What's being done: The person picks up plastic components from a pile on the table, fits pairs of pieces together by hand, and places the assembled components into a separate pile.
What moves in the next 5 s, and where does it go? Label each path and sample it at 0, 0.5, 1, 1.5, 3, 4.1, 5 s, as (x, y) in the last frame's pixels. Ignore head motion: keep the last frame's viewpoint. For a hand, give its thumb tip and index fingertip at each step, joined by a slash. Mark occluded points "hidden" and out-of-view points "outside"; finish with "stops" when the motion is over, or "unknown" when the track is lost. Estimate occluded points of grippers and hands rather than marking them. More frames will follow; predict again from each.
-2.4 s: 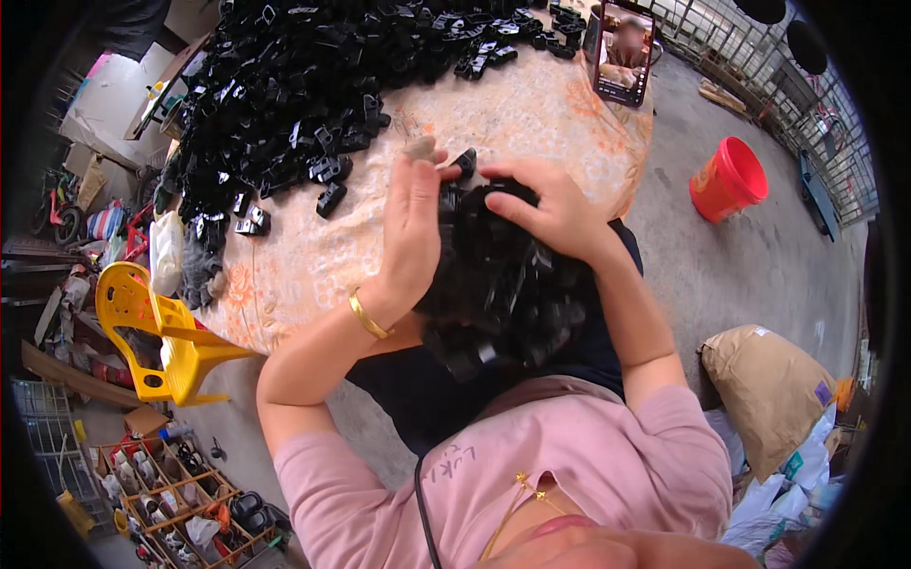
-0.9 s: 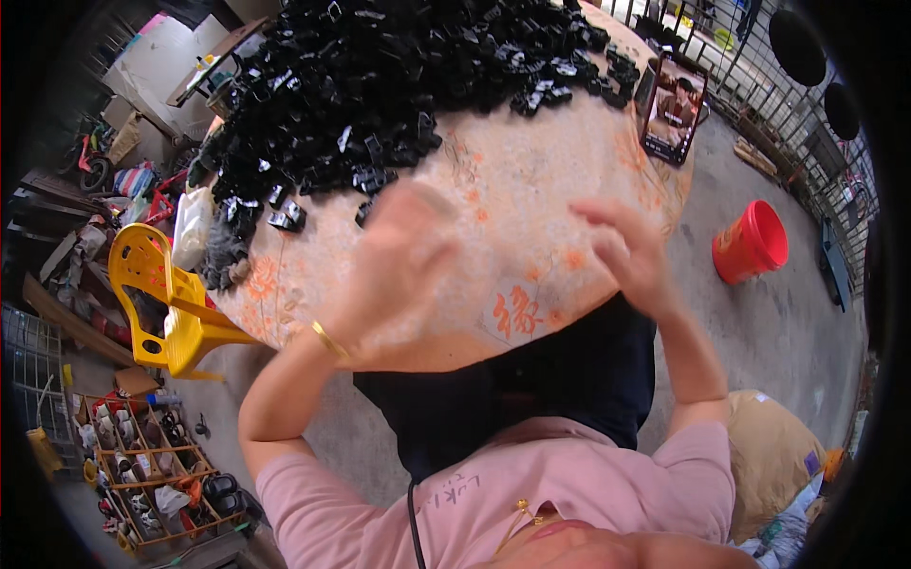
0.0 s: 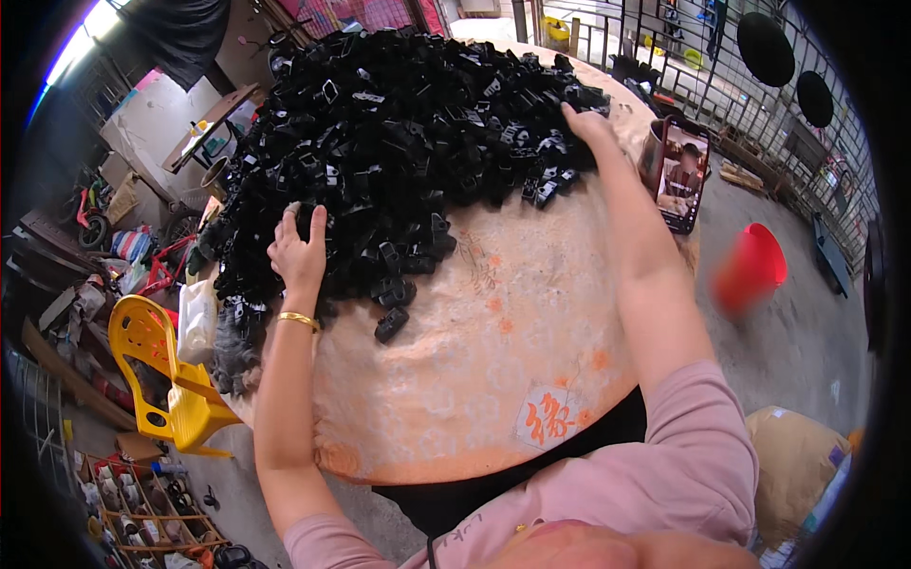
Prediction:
large heap of black plastic parts: (391, 149) (409, 162) (421, 175) (418, 189) (444, 213) stops
black plastic shell: hidden hidden hidden hidden (549, 322) (522, 316) (547, 332)
black plastic clip piece: hidden hidden hidden hidden (586, 290) (551, 316) (562, 325)
left hand: (321, 210)/(293, 203) (415, 203)/(385, 191) (399, 113)/(381, 129) (399, 78)/(369, 76) (538, 324)/(539, 304) (537, 308)/(531, 299) (540, 343)/(548, 315)
right hand: (561, 105)/(582, 116) (509, 144)/(522, 151) (508, 97)/(508, 96) (433, 75)/(452, 71) (585, 297)/(583, 272) (561, 324)/(565, 304) (574, 337)/(566, 309)

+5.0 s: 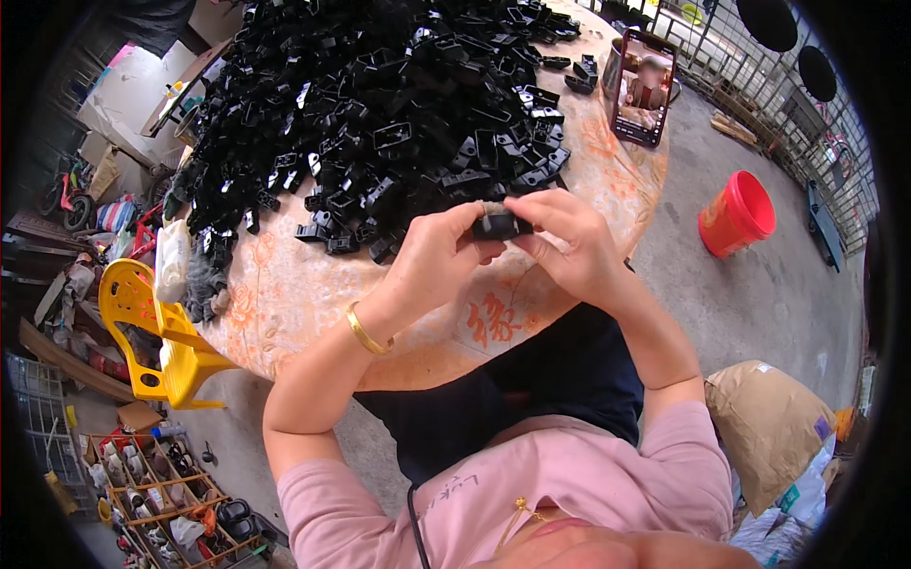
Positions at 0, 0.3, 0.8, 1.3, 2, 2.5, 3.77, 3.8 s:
black plastic shell: (491, 226) (482, 231) (518, 288) (515, 298) stops
black plastic shell: hidden hidden hidden (418, 187) (470, 217) (475, 228) (514, 271) (514, 271)
black plastic clip piece: hidden hidden (557, 197) (532, 212) (495, 223) (490, 226) hidden hidden
left hand: (492, 246)/(500, 217) (508, 244)/(502, 195) (526, 287)/(517, 235) (424, 189)/(415, 171) (482, 243)/(487, 211) (484, 244)/(479, 215) (398, 218)/(377, 198) (389, 221)/(370, 202)
right hand: (525, 237)/(513, 205) (520, 251)/(507, 225) (566, 229)/(571, 200) (549, 222)/(546, 202) (515, 235)/(497, 208) (503, 236)/(484, 204) (501, 230)/(487, 201) (484, 212)/(469, 182)

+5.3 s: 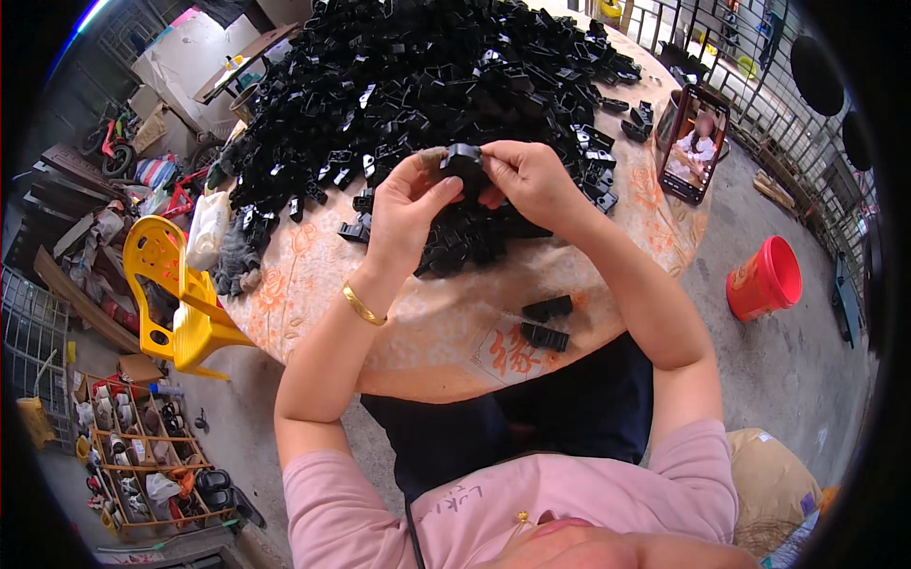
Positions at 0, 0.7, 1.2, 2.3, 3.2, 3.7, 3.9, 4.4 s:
black plastic shell: (460, 165) (445, 168) (500, 288) (502, 300) stops
black plastic clip piece: (477, 171) (458, 167) hidden hidden hidden hidden hidden hidden
black plastic shell: hidden hidden hidden (448, 167) (517, 310) stops
black plastic clip piece: hidden hidden (531, 209) (471, 167) hidden hidden hidden hidden
black plastic clip piece: hidden hidden hidden hidden hidden (491, 142) (484, 151) (487, 179)
left hand: (457, 180)/(451, 153) (458, 178)/(439, 140) (501, 316)/(507, 276) (462, 184)/(451, 160) (487, 251)/(459, 235) (469, 191)/(468, 180) (447, 172)/(459, 155) (471, 186)/(474, 176)
right hand: (484, 160)/(470, 167) (474, 172)/(460, 144) (533, 231)/(515, 204) (480, 185)/(464, 145) (529, 134)/(517, 118) (494, 146)/(484, 118) (495, 145)/(474, 130) (487, 199)/(469, 131)

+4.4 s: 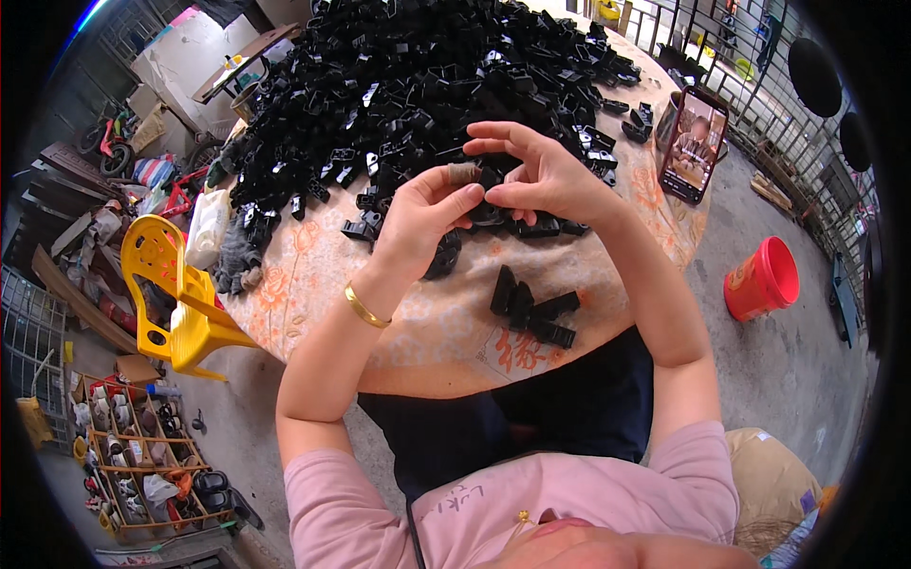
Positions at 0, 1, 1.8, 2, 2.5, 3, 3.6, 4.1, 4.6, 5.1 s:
black plastic shell: (478, 192) (546, 291) (559, 264) stops
black plastic shell: hidden hidden (470, 167) (470, 167) (473, 177) (459, 162) (457, 167) (455, 297) stops
black plastic clip piece: hidden (531, 179) (506, 140) (495, 138) (503, 141) (481, 158) (481, 169) hidden hidden hidden
black plastic shell: hidden hidden hidden hidden hidden hidden hidden hidden (445, 155) (462, 163)
black plastic clip piece: hidden hidden hidden hidden hidden hidden hidden (534, 235) (474, 163) (480, 168)
left hand: (476, 184)/(479, 174) (521, 287)/(526, 258) (482, 185)/(479, 159) (475, 180)/(478, 162) (484, 189)/(479, 166) (471, 178)/(467, 153) (465, 175)/(453, 137) (498, 219)/(488, 200) (444, 162)/(446, 139) (469, 181)/(467, 151)
right hand: (493, 197)/(474, 130) (534, 199)/(547, 168) (522, 158)/(492, 110) (513, 158)/(488, 106) (517, 135)/(502, 106) (502, 146)/(485, 140) (478, 197)/(477, 164) (544, 240)/(543, 215) (488, 167)/(466, 150) (486, 158)/(478, 153)

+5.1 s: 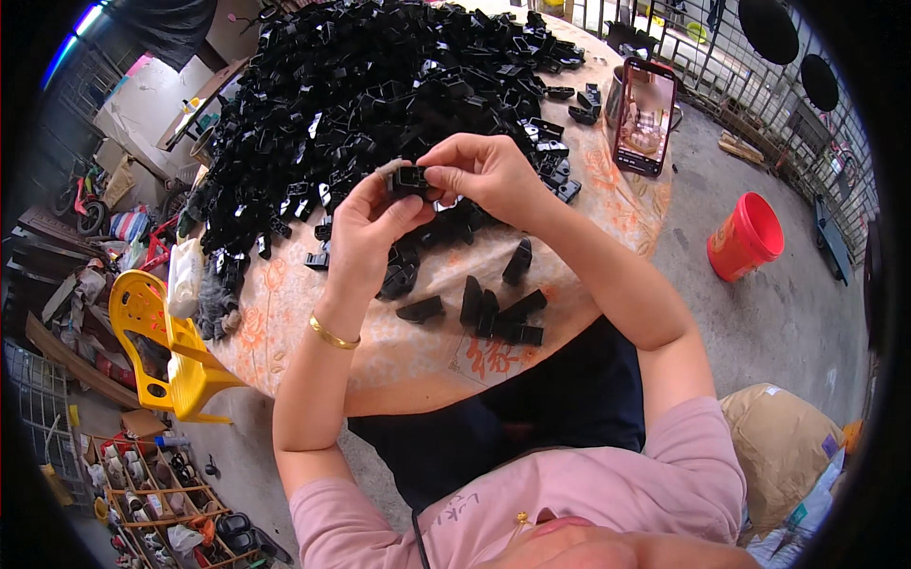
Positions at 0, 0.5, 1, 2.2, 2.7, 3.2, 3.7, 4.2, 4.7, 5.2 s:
black plastic shell: (406, 181) (389, 192) (400, 215) (525, 333) stops
black plastic shell: hidden hidden hidden (367, 141) (405, 164) (400, 204) (401, 214) (405, 215) (451, 237) (540, 377)
black plastic clip piece: hidden hidden hidden (442, 142) (427, 159) (410, 193) (409, 208) (411, 210) hidden hidden
left hand: (415, 196)/(410, 167) (410, 193)/(406, 170) (428, 231)/(434, 195) (379, 145)/(359, 133) (403, 173)/(415, 150) (374, 178)/(399, 178) (388, 186)/(408, 205) (396, 187)/(415, 212) (461, 256)/(464, 227) (411, 221)/(398, 197)
right hand: (428, 172)/(420, 167) (414, 202)/(412, 181) (422, 299)/(394, 269) (442, 155)/(455, 140) (429, 174)/(424, 147) (427, 209)/(410, 189) (429, 222)/(411, 204) (432, 220)/(414, 203) (479, 151)/(457, 134) (470, 194)/(466, 173)

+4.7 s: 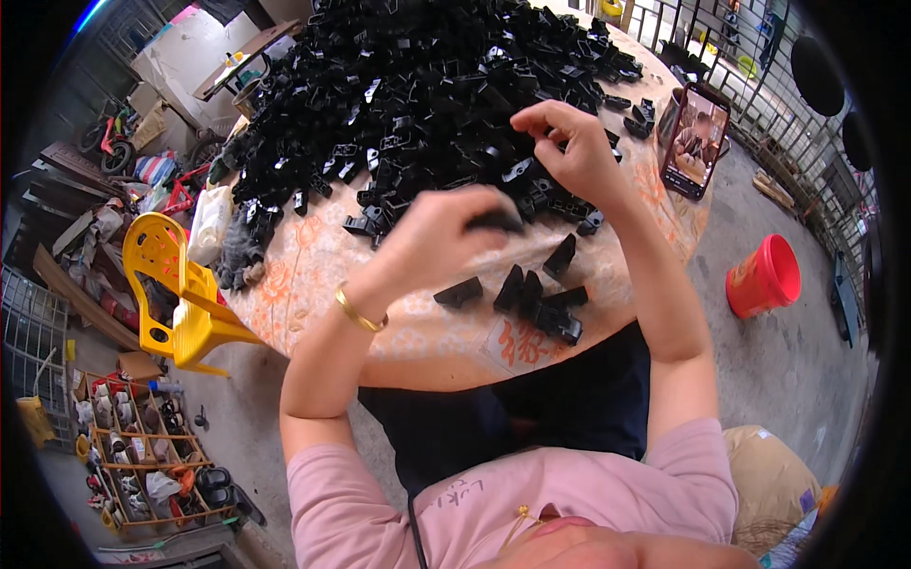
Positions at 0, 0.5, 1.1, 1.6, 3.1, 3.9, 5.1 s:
black plastic shell: (495, 222) (558, 374) hidden hidden hidden hidden hidden
black plastic shell: hidden hidden (481, 101) (490, 112) (525, 344) (600, 290) (600, 290)
black plastic clip piece: hidden hidden (541, 110) (509, 115) hidden hidden hidden
black plastic clip piece: hidden hidden hidden hidden hidden (482, 139) (478, 157)
left hand: (506, 242)/(513, 213) (457, 200)/(448, 174) (495, 110)/(471, 84) (489, 123)/(470, 102) (535, 309)/(558, 258) (445, 150)/(458, 135) (455, 158)/(459, 133)
right hand: (536, 143)/(517, 122) (518, 184)/(518, 162) (531, 115)/(541, 102) (510, 126)/(505, 95) (500, 129)/(496, 97) (502, 142)/(487, 121) (484, 159)/(474, 147)

